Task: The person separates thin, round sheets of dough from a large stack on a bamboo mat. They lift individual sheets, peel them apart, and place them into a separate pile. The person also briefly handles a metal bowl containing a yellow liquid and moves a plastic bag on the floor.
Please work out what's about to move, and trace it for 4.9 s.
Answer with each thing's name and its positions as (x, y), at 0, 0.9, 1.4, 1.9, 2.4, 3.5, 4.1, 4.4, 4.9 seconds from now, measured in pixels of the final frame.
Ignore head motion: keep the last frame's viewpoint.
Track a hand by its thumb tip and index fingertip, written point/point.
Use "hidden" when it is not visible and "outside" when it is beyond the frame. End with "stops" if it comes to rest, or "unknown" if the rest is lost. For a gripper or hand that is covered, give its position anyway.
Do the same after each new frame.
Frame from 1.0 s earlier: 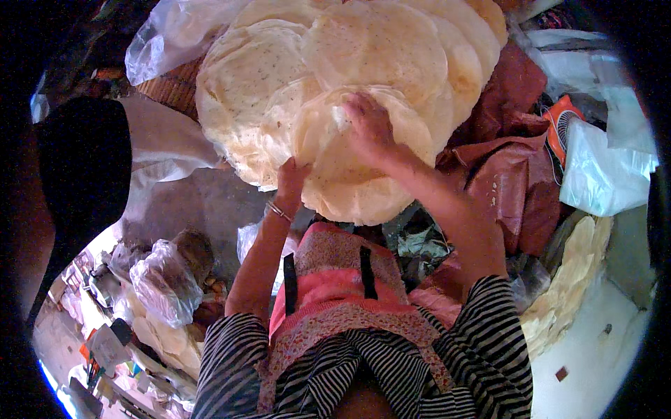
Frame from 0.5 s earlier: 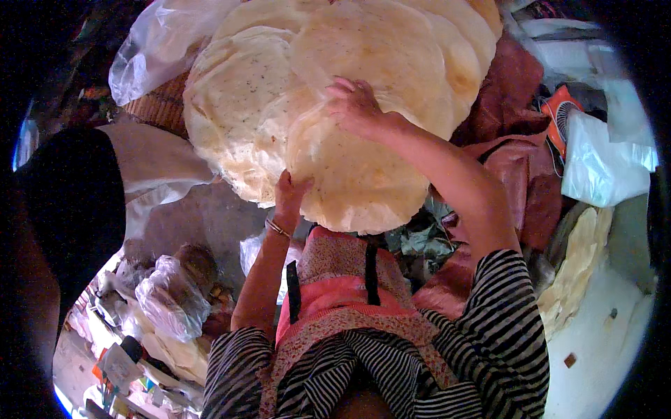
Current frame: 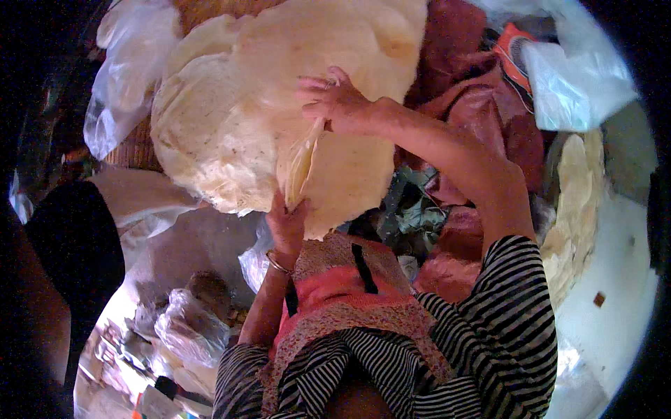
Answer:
bunch of round dough sheets: (312, 166) (591, 313) (538, 321) (540, 325) (537, 318) (537, 318) hidden hidden hidden
plain round dough sheet: (299, 57) (299, 57) (299, 57) (299, 57) (299, 57) (291, 57) (326, 103) (327, 111) (325, 102)
speckled round dough sheets: hidden hidden hidden hidden hidden hidden hidden (328, 127) (303, 157)
left hand: (306, 201)/(292, 185) (593, 337)/(598, 337) (504, 300)/(507, 300) (490, 309)/(496, 307) (275, 211)/(266, 210) (271, 100)/(270, 100) (304, 153)/(287, 135) (332, 172)/(309, 144) (308, 181)/(306, 176)
right hand: (322, 120)/(308, 112) (579, 341)/(590, 335) (501, 326)/(506, 325) (506, 341)/(508, 337) (450, 296)/(449, 298) (439, 211)/(435, 210) (383, 157)/(373, 133) (353, 182)/(340, 150) (361, 111)/(360, 106)

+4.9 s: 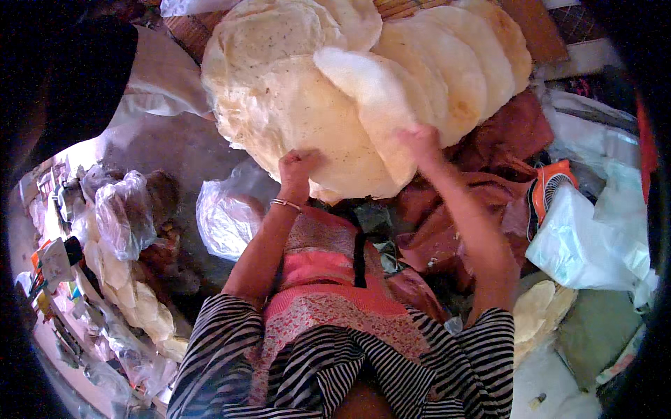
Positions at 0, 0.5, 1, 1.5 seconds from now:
plain round dough sheet: (375, 107) (480, 79) hidden hidden
speckled round dough sheets: (327, 134) (342, 124) (356, 113) (362, 101)
left hand: (317, 155)/(317, 151) (300, 154)/(300, 149) (328, 142)/(333, 138) (259, 154)/(261, 155)
right hand: (397, 133)/(399, 129) (474, 90)/(475, 88) (339, 162)/(349, 155) (373, 134)/(373, 130)

